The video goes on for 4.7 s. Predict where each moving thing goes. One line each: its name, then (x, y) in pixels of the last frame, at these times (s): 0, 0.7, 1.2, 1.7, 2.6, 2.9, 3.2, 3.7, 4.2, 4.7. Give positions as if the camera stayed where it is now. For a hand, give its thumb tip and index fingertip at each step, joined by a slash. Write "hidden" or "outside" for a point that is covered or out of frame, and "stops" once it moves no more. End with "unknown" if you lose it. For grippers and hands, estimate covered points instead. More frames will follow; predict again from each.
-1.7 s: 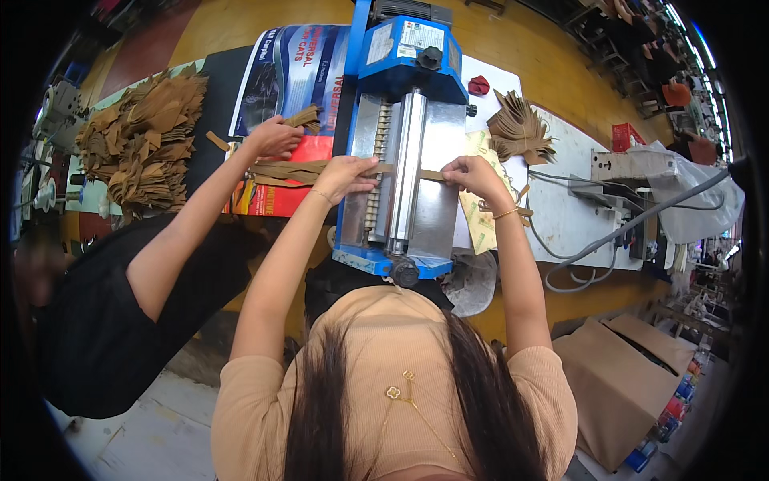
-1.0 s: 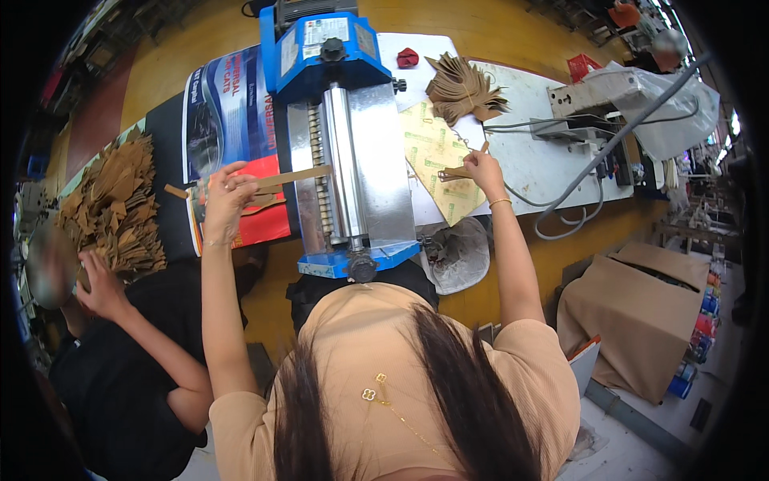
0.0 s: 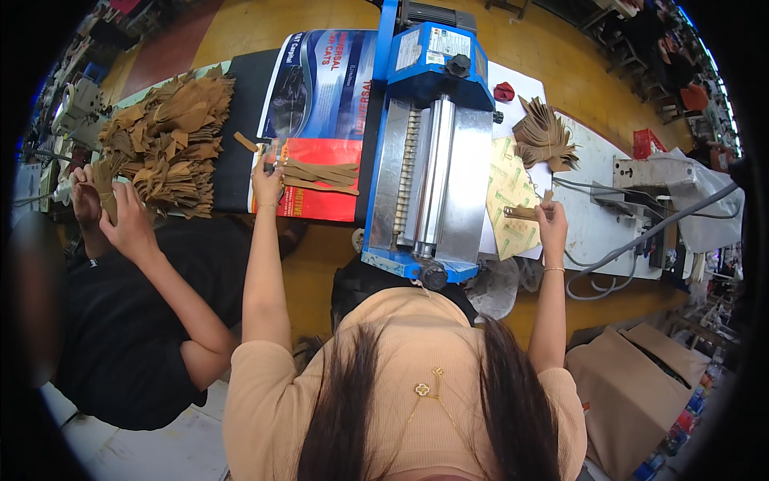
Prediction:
brown leather strip: (547, 204) (527, 185) (523, 186) (530, 189) (491, 195) (467, 186) (448, 182) (406, 176) (350, 164) (319, 161)
left hand: (282, 168)/(274, 157) (297, 194)/(295, 188) (340, 178)/(340, 170) (297, 169)/(299, 167) (339, 163)/(333, 150) (398, 162)/(400, 166) (408, 160)/(405, 171) (372, 165)/(373, 162) (325, 159)/(324, 155) (308, 155)/(310, 150)
right hand: (539, 209)/(543, 206) (526, 193)/(530, 179) (523, 190)/(524, 188) (531, 197)/(532, 195) (473, 187)/(476, 192) (457, 179)/(458, 183) (460, 182)/(461, 184) (508, 190)/(508, 188) (521, 216)/(520, 209) (538, 209)/(543, 209)

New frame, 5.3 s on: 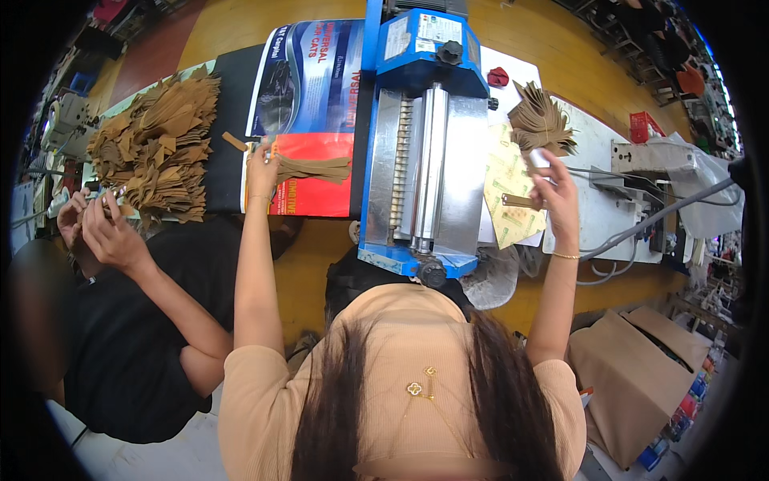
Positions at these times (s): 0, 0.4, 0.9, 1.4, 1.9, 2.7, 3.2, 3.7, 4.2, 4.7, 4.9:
brown leather strip: (537, 177) (488, 177) (448, 164) (398, 159) (335, 148) (312, 165) hidden hidden hidden hidden hidden
brown leather strip: hidden hidden hidden hidden (531, 202) (530, 193) (500, 189) (456, 170) (421, 161) (365, 155) (349, 154)
left hand: (278, 157)/(270, 145) (378, 161)/(379, 154) (407, 168)/(404, 156) (359, 150)/(358, 143) (306, 147)/(305, 143) (281, 158)/(282, 153) (315, 155)/(308, 139) (403, 160)/(404, 161) (380, 153)/(375, 155) (332, 151)/(328, 148) (312, 149)/(310, 147)
right hand: (533, 177)/(534, 161) (466, 167)/(466, 167) (465, 166)/(464, 163) (517, 190)/(516, 185) (519, 206)/(519, 200) (532, 196)/(532, 191) (487, 182)/(486, 183) (453, 167)/(453, 166) (509, 181)/(508, 178) (517, 201)/(519, 194) (520, 196)/(523, 192)

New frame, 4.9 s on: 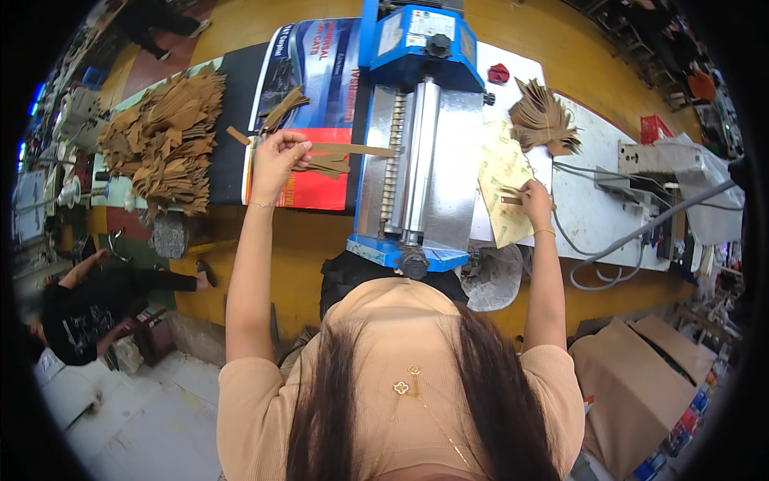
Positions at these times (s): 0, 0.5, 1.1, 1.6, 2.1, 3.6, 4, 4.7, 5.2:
brown leather strip: (342, 148) (306, 151) (314, 158) hidden hidden hidden hidden hidden hidden
brown leather strip: (521, 192) (541, 170) (492, 184) (447, 167) (414, 160) (311, 160) hidden hidden hidden
brown leather strip: (519, 202) (519, 202) (519, 202) (519, 202) (519, 202) (514, 169) (483, 189) (437, 167) (395, 160)
left hand: (306, 143)/(305, 141) (295, 143)/(295, 136) (291, 152)/(285, 139) (400, 153)/(400, 155) (390, 163)/(388, 150) (304, 158)/(303, 147) (269, 151)/(266, 142) (393, 154)/(394, 164) (360, 168)/(353, 167)
right hand: (521, 195)/(524, 191) (540, 168)/(537, 163) (476, 173)/(477, 177) (446, 163)/(448, 166) (504, 180)/(503, 178) (515, 173)/(516, 169) (477, 185)/(475, 184) (457, 168)/(455, 168) (462, 162)/(460, 162)

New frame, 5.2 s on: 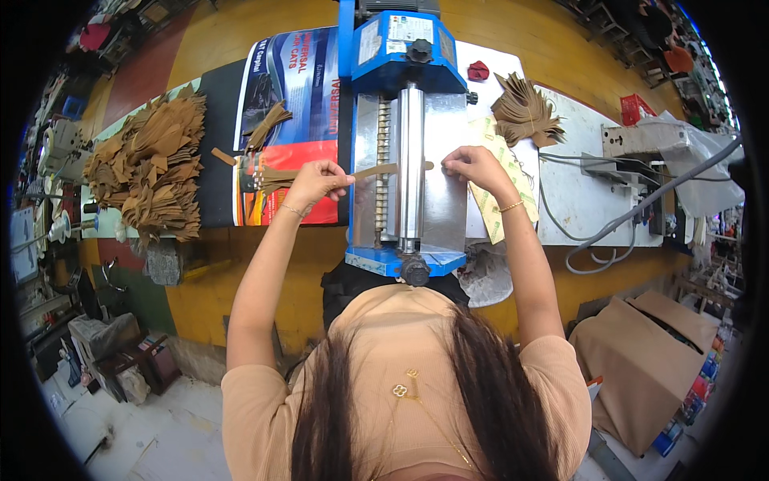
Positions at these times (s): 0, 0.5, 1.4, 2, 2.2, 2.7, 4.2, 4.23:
brown leather strip: (384, 168) (319, 176) (297, 173) (298, 176) (298, 176) (298, 176) hidden hidden
left hand: (350, 179)/(343, 179) (302, 169)/(299, 168) (276, 165)/(280, 161) (275, 196)/(277, 193) (339, 209)/(343, 193) (384, 191)/(384, 180) (388, 192)/(384, 188) (389, 192)/(384, 188)
right hand: (450, 164)/(448, 164) (459, 147)/(456, 146) (443, 146)/(442, 140) (420, 120)/(422, 113) (434, 145)/(435, 138) (479, 183)/(477, 178) (473, 257)/(476, 250) (472, 257)/(474, 249)

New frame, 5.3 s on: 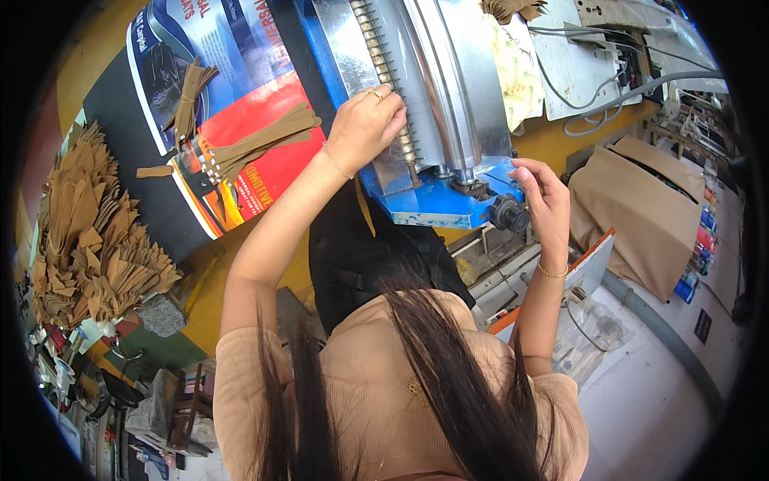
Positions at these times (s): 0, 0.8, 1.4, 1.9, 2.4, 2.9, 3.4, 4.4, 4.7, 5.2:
left hand: (400, 113)/(393, 110) (405, 120)/(396, 118) (402, 122)/(393, 120) (402, 121)/(398, 117) (417, 119)/(359, 76) (423, 106)/(351, 61) (426, 112)/(353, 61) stops

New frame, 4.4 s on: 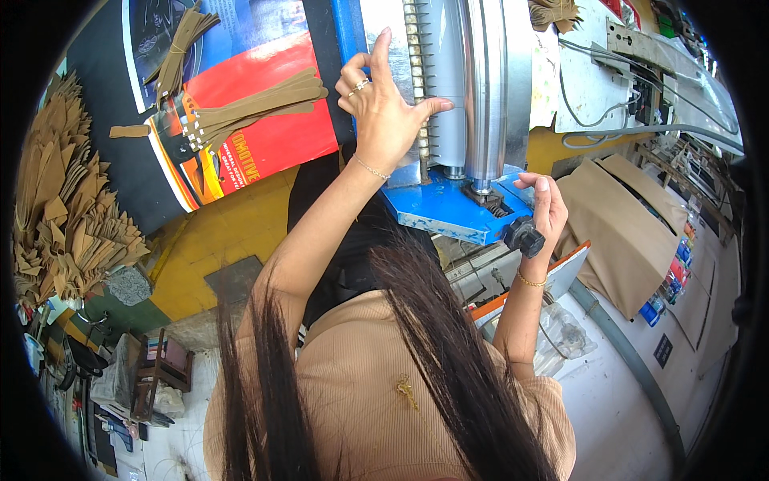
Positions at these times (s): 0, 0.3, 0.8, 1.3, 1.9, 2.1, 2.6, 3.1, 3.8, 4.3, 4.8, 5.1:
left hand: (454, 111)/(382, 34) (454, 110)/(382, 34) (455, 109)/(380, 34) (454, 105)/(377, 34) (448, 102)/(375, 32) (397, 78)/(339, 32) (265, 185)/outside (438, 110)/outside (275, 152)/(250, 142) (299, 133)/(273, 121) (296, 154)/(273, 136) (312, 146)/(291, 128)
right hand: (542, 178)/(522, 176) (542, 178)/(522, 177) (542, 178)/(523, 177) (543, 178)/(523, 178) (541, 177)/(522, 177) (537, 176)/(524, 170) (544, 160)/(535, 151) (570, 137)/(564, 129) (520, 126)/(511, 122) (516, 152)/(508, 140) stops

